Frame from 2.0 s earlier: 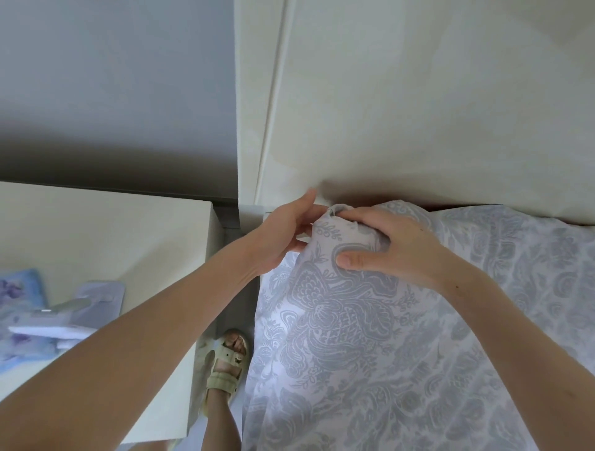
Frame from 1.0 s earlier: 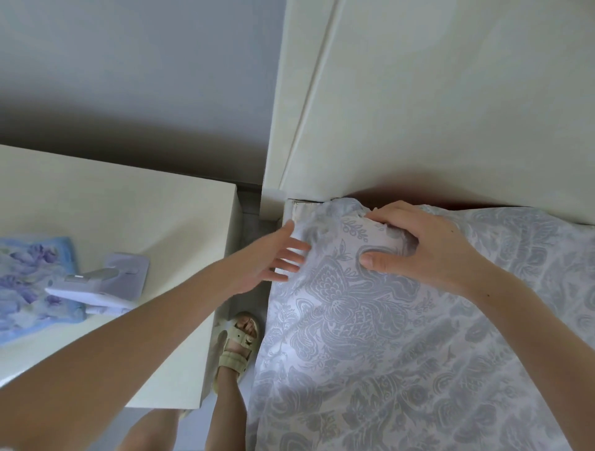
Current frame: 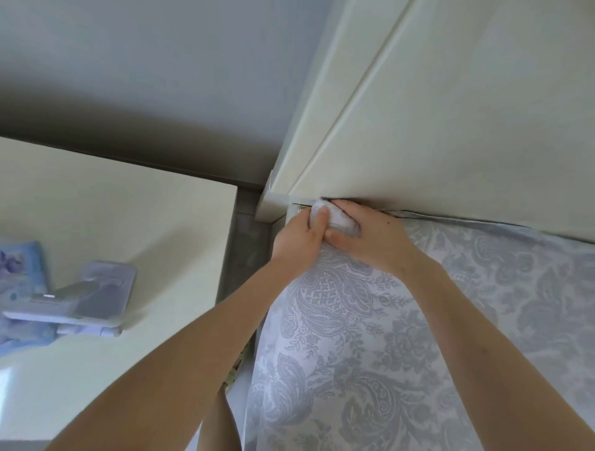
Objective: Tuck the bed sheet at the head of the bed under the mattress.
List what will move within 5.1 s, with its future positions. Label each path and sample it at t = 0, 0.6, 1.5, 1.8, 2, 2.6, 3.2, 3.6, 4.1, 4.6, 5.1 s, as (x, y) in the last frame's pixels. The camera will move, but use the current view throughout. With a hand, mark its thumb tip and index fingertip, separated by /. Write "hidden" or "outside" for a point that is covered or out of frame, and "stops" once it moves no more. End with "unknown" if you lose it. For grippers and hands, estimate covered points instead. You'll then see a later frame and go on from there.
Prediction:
grey floral patterned bed sheet: (400, 335) (402, 344) (367, 362) (371, 369) (369, 373) (352, 425) (353, 439) (345, 439) outside outside outside
left hand: (325, 205)/(322, 215) (315, 200)/(314, 211) (289, 309)/(296, 322) (266, 305)/(282, 320) (252, 361)/(267, 379) (263, 367)/(286, 374) (278, 408)/(306, 424) (234, 437)/(258, 442) (243, 435)/(274, 435) outside outside
right hand: (320, 229)/(325, 199) (386, 214)/(383, 220) (270, 294)/(294, 287) (266, 290)/(293, 281) (263, 289)/(297, 287) (252, 363)/(278, 356) (255, 379)/(291, 361) (246, 374)/(283, 358) (233, 438)/(268, 417) (208, 450)/(244, 434) outside

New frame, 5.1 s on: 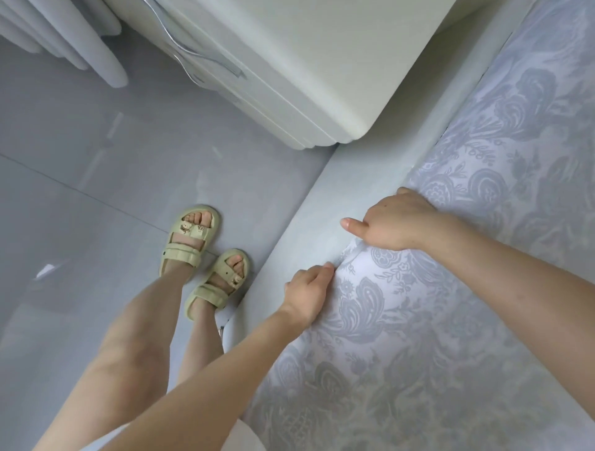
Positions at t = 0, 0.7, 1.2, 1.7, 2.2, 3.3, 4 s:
grey floral patterned bed sheet: (451, 298) (440, 302) (452, 300) (456, 328) (415, 356) (376, 409) (374, 422)
left hand: (331, 260)/(346, 281) (321, 244)/(333, 273) (346, 257)/(360, 295) (332, 284)/(347, 307) (267, 348)/(276, 366) (257, 364)/(271, 374) (258, 392)/(269, 393)
right hand: (341, 217)/(368, 234) (335, 227)/(369, 236) (346, 224)/(378, 228) (307, 225)/(346, 246) (279, 326)/(307, 323) (264, 330)/(303, 329) (267, 328)/(309, 339)

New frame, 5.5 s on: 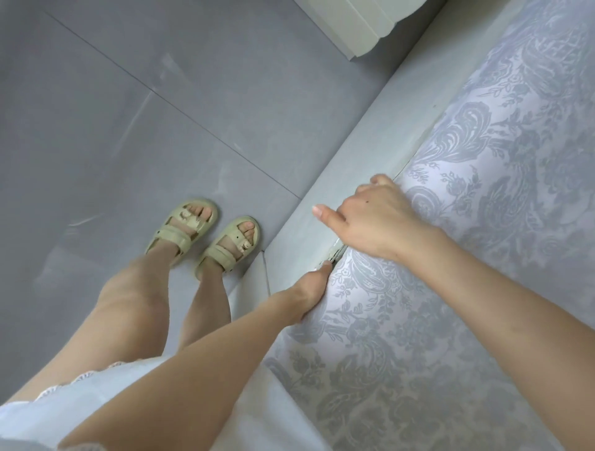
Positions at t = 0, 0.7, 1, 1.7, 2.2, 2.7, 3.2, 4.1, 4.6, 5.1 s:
grey floral patterned bed sheet: (451, 293) (382, 325) (357, 360) (358, 377) (342, 403) (296, 435) outside outside outside outside
left hand: (327, 257)/(340, 281) (257, 313)/(270, 323) (254, 342)/(263, 353) (249, 331)/(271, 356) (218, 342)/(233, 369) (210, 382)/(216, 400) (236, 388)/(260, 409) (184, 378)/(204, 401) (201, 416)/(220, 448) outside
right hand: (313, 205)/(346, 225) (262, 288)/(301, 298) (258, 298)/(297, 299) (249, 295)/(290, 317) (232, 327)/(275, 325) (205, 359)/(246, 356) (187, 380)/(231, 398) (202, 372)/(249, 363) (158, 410)/(185, 443) outside/(184, 439)

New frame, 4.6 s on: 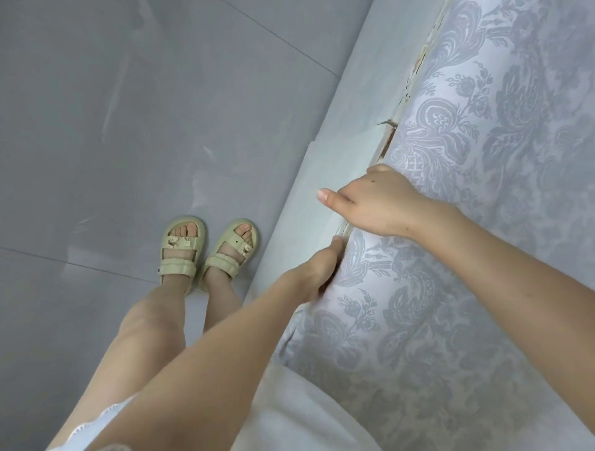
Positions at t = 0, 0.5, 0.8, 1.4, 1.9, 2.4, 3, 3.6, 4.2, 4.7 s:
grey floral patterned bed sheet: (451, 265) (433, 266) (430, 298) (421, 303) (410, 320) (403, 327) (383, 375) (371, 380) (368, 394) (375, 423)
left hand: (340, 232)/(370, 258) (283, 297)/(299, 315) (291, 317)/(311, 323) (287, 311)/(317, 332) (249, 346)/(272, 354) (251, 389)/(277, 402) (235, 426)/(259, 439) outside outside outside
right hand: (317, 188)/(356, 218) (298, 278)/(320, 277) (298, 294)/(326, 283) (285, 286)/(319, 295) (274, 312)/(307, 303) (237, 396)/(271, 390) (228, 392)/(266, 386) (209, 443)/(249, 427) outside outside

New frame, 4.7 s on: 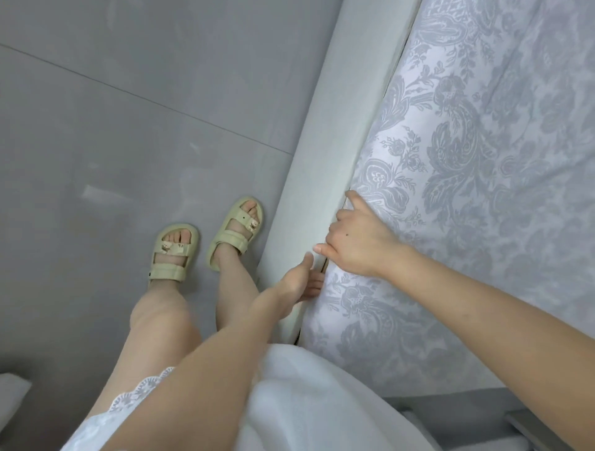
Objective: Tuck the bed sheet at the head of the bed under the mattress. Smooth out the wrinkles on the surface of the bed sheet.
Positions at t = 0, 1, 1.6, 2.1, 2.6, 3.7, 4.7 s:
grey floral patterned bed sheet: (465, 209) (516, 251) outside outside outside outside outside
left hand: (308, 252)/(331, 281) (313, 293)/(321, 307) unknown
right hand: (311, 239)/(336, 246) (322, 410)/(310, 391) outside outside (514, 295)/(518, 271) (555, 335)/(564, 315) outside

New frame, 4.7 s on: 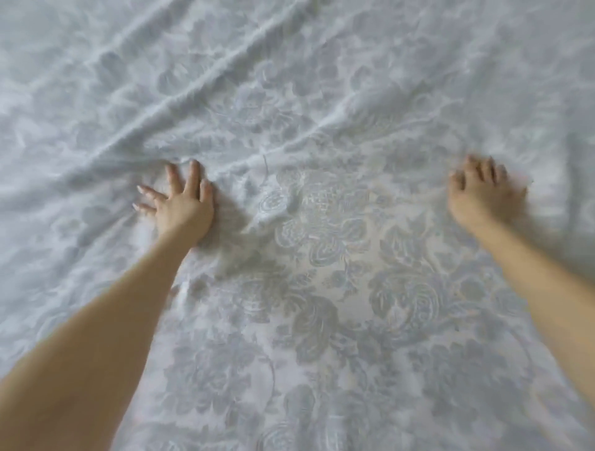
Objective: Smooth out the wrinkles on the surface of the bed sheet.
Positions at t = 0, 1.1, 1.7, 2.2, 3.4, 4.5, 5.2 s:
grey floral patterned bed sheet: (297, 214) (141, 184) (93, 262) outside (23, 286) (240, 114) (240, 114)
left hand: (206, 182)/(194, 162) (65, 130)/(53, 116) (46, 266)/(23, 250) outside outside unknown
right hand: (454, 171)/(474, 158) (182, 121)/(178, 97) (180, 244)/(166, 224) (0, 415)/outside (96, 160)/(106, 133) unknown

